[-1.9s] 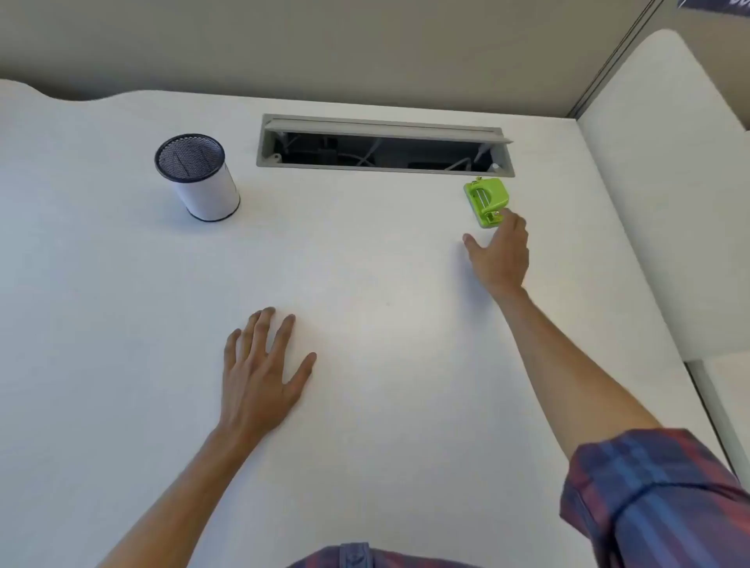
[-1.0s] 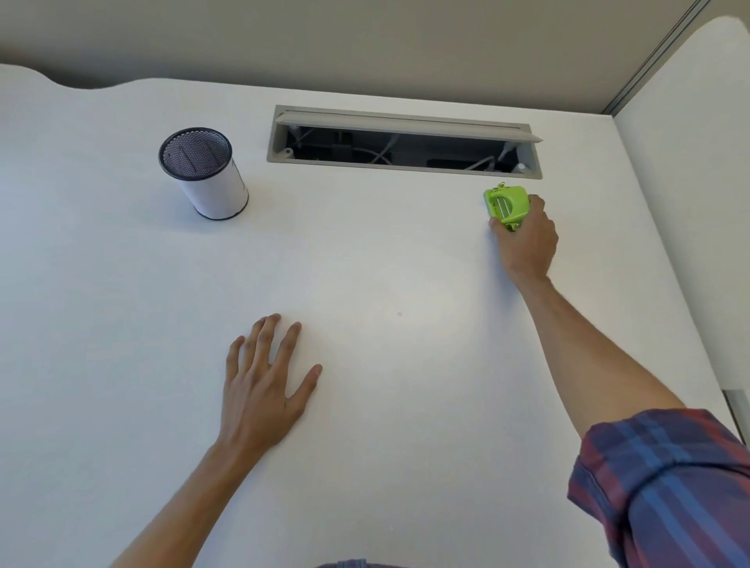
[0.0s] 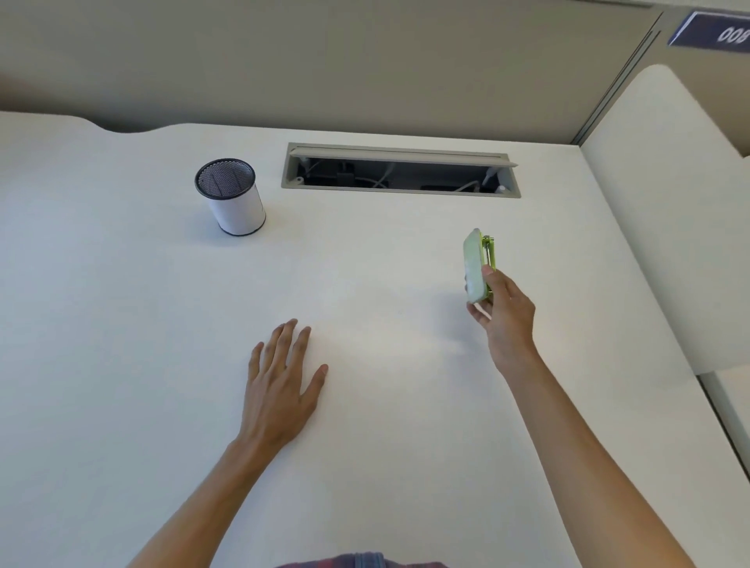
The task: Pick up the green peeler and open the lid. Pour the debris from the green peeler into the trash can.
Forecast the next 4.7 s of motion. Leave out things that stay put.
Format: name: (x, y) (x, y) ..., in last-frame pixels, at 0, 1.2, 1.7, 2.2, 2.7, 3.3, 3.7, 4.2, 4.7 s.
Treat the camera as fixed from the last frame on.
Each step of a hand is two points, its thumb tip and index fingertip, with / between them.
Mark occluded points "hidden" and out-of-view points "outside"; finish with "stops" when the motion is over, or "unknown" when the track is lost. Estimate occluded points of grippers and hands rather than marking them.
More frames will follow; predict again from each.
green hole punch (peeler): (483, 265) (385, 353) (355, 351) (335, 352) (327, 361) (320, 371) (330, 370) (333, 372) (327, 371)
translucent plastic lid: (473, 266) (382, 362) (350, 362) (327, 364) (320, 373) (304, 392) (335, 371) (364, 358) (390, 355)
left hand: (321, 364)/(305, 331) (382, 337)/(395, 327) (349, 328)/(364, 323) (339, 330)/(355, 333) (280, 301)/(342, 333) (254, 309)/(316, 332) (274, 306)/(339, 330) (286, 304)/(341, 327) (287, 308)/(324, 331)
right hand: (483, 270)/(479, 271) (415, 341)/(359, 359) (381, 378)/(384, 376) (335, 408)/(346, 377) (335, 413)/(333, 390) (340, 415)/(343, 387) (389, 368)/(382, 357) (414, 354)/(406, 360) (427, 358)/(422, 367)

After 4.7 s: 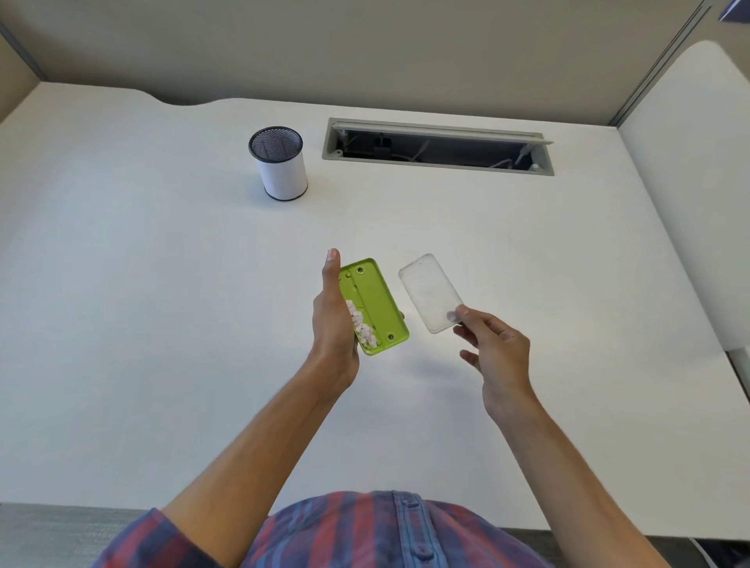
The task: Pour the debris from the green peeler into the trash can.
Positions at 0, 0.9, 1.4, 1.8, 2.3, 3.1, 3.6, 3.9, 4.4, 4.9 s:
green hole punch (peeler): (373, 306) (376, 310) (379, 313) (388, 311) (391, 300) (408, 268) (405, 254) (410, 253) (420, 255) (433, 276)
translucent plastic lid: (431, 293) (429, 327) stops
white mesh cup with black rim (trash can): (279, 164) (279, 164) (279, 164) (279, 164) (279, 164) (279, 164) (279, 158) (278, 161) (281, 190) (299, 252)
left hand: (339, 248)/(370, 275) (348, 254)/(373, 282) (349, 260)/(377, 288) (359, 258)/(388, 291) (345, 232)/(377, 276) (306, 187)/(286, 189) (306, 180)/(255, 165) (304, 174)/(261, 161) (308, 205)/(271, 187) (329, 275)/(291, 245)
right hand: (461, 307)/(457, 314) (452, 333)/(452, 341) (422, 316)/(411, 319) (396, 303)/(373, 315) (401, 299)/(380, 312) (418, 263)/(391, 275) (414, 251)/(388, 266) (419, 252)/(395, 264) (431, 252)/(403, 264) (445, 276)/(416, 283)

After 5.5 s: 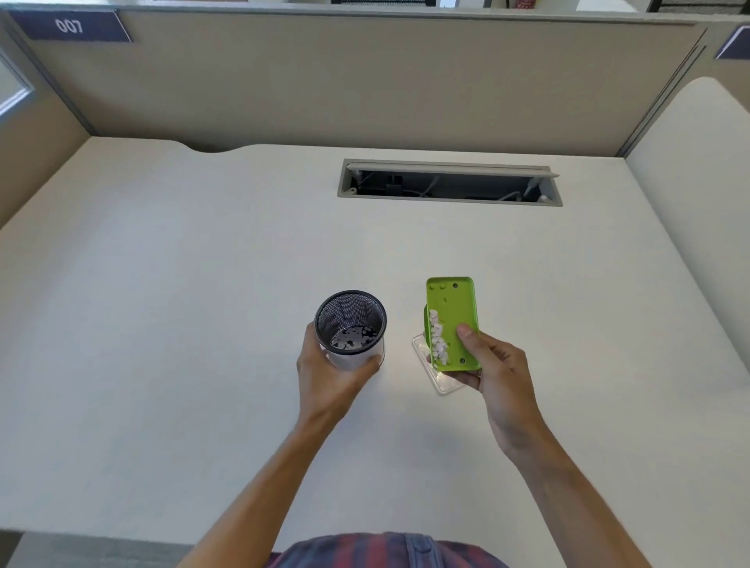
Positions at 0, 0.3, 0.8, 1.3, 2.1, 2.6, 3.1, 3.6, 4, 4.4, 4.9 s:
green hole punch (peeler): (452, 323) (456, 324) (450, 325) (442, 324) (411, 311) (395, 312) (386, 315) (375, 320) (374, 320) (369, 321) (381, 316)
white mesh cup with black rim (trash can): (352, 330) (357, 349) (365, 368) (366, 372) (358, 386) stops
left hand: (380, 357)/(346, 321) (386, 372)/(351, 333) (392, 388)/(359, 347) (394, 388)/(362, 345) (383, 397)/(333, 329) (365, 396)/(342, 331) (358, 394)/(342, 327) (348, 327)/(357, 291) (340, 326)/(355, 301) (339, 334)/(350, 311) (353, 317)/(349, 294)
right hand: (457, 325)/(437, 331) (459, 328)/(441, 331) (453, 330)/(436, 331) (444, 331)/(432, 326) (416, 317)/(401, 315) (403, 318)/(389, 307) (399, 322)/(393, 298) (390, 329)/(384, 298) (393, 330)/(381, 300) (391, 330)/(375, 300) (398, 322)/(390, 296)

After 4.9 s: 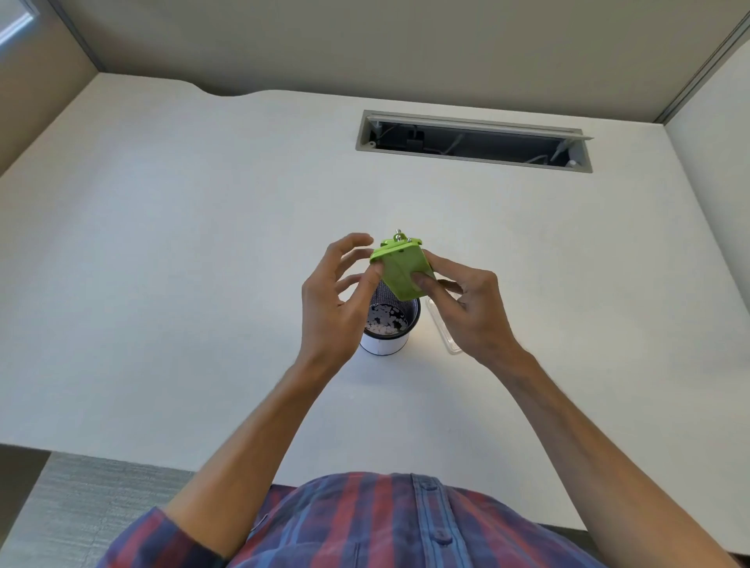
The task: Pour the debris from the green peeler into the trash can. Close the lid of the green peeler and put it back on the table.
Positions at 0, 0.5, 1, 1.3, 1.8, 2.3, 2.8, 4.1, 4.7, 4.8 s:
green hole punch (peeler): (402, 266) (398, 260) (377, 254) (385, 250) (377, 259) (376, 267) (394, 278) (404, 278) (409, 282) (409, 286)
translucent plastic lid: (445, 328) (445, 328) (445, 328) (445, 328) (461, 313) (483, 293) (488, 254) (439, 276) (443, 281) (435, 285)
left hand: (374, 265)/(371, 241) (387, 245)/(404, 244) (387, 256)/(383, 238) (403, 268)/(392, 238) (365, 242)/(381, 245) (354, 251)/(381, 251) (370, 264)/(403, 264) (378, 265)/(398, 274) (404, 280)/(412, 273) (404, 282)/(415, 273)
right hand: (419, 274)/(412, 247) (406, 264)/(390, 255) (448, 283)/(438, 277) (460, 302)/(472, 289) (443, 329)/(470, 317) (460, 303)/(467, 299) (455, 268)/(433, 266) (401, 304)/(418, 262) (413, 309)/(430, 255) (438, 280)/(440, 248)

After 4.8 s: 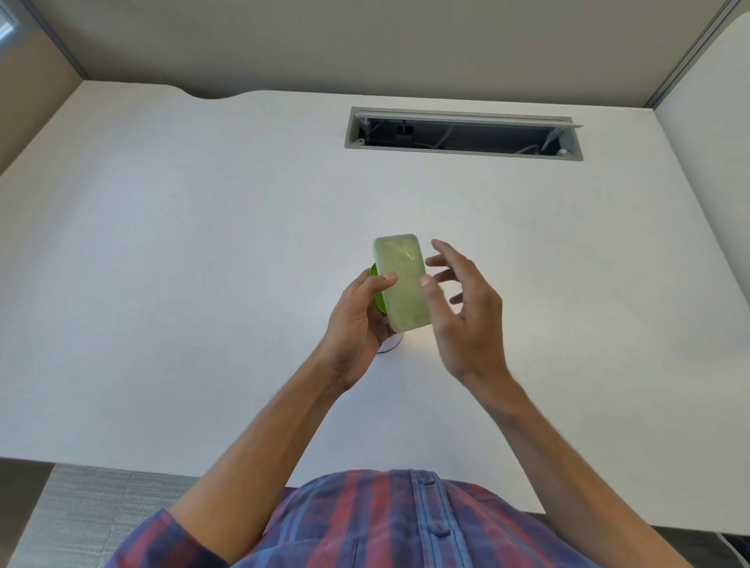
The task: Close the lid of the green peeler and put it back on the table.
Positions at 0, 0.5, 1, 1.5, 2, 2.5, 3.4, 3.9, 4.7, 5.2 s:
green hole punch (peeler): (400, 282) (405, 295) (399, 296) (411, 309) (400, 286) (391, 272) (408, 266) (405, 268) (399, 268) (397, 262)
translucent plastic lid: (403, 282) (406, 295) (399, 296) (411, 309) (400, 285) (391, 272) (408, 266) (405, 268) (399, 268) (391, 263)
left hand: (393, 279)/(406, 269) (392, 287)/(403, 279) (388, 282)/(400, 279) (405, 292)/(418, 292) (387, 270)/(400, 260) (374, 256)/(387, 254) (389, 294)/(387, 294) (386, 302)/(392, 289) (404, 264)/(378, 249) (405, 253)/(391, 252)
right hand: (427, 276)/(429, 243) (432, 248)/(417, 254) (430, 251)/(413, 249) (409, 250)/(400, 262) (423, 254)/(422, 254) (411, 303)/(406, 286) (425, 301)/(420, 280) (421, 302)/(417, 281) (418, 297)/(415, 277) (408, 299)/(411, 281)

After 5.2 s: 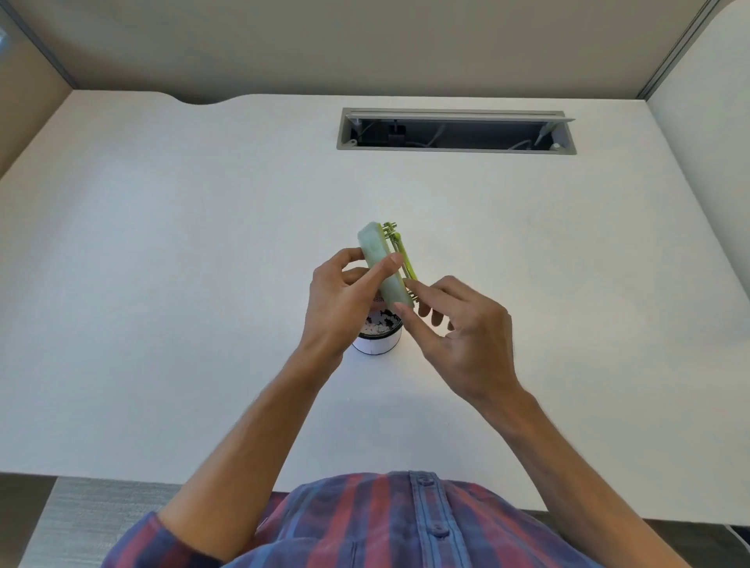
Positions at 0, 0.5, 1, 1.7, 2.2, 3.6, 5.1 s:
green hole punch (peeler): (390, 263) (397, 263) (407, 277) (463, 242) (517, 206) (545, 188) (544, 192)
white mesh cup with black rim (trash can): (377, 324) (377, 324) (377, 324) (377, 324) (377, 324) (398, 265) (347, 207)
left hand: (397, 255)/(384, 253) (387, 263)/(407, 261) (386, 282)/(408, 282) (389, 256)/(387, 237) (418, 321)/(384, 264) (399, 337)/(371, 267) (368, 247)/(324, 204)
right hand: (402, 300)/(404, 282) (393, 294)/(408, 255) (397, 312)/(421, 255) (445, 269)/(475, 243) (502, 225)/(524, 220) (533, 211)/(576, 187) (475, 283)/(490, 264)

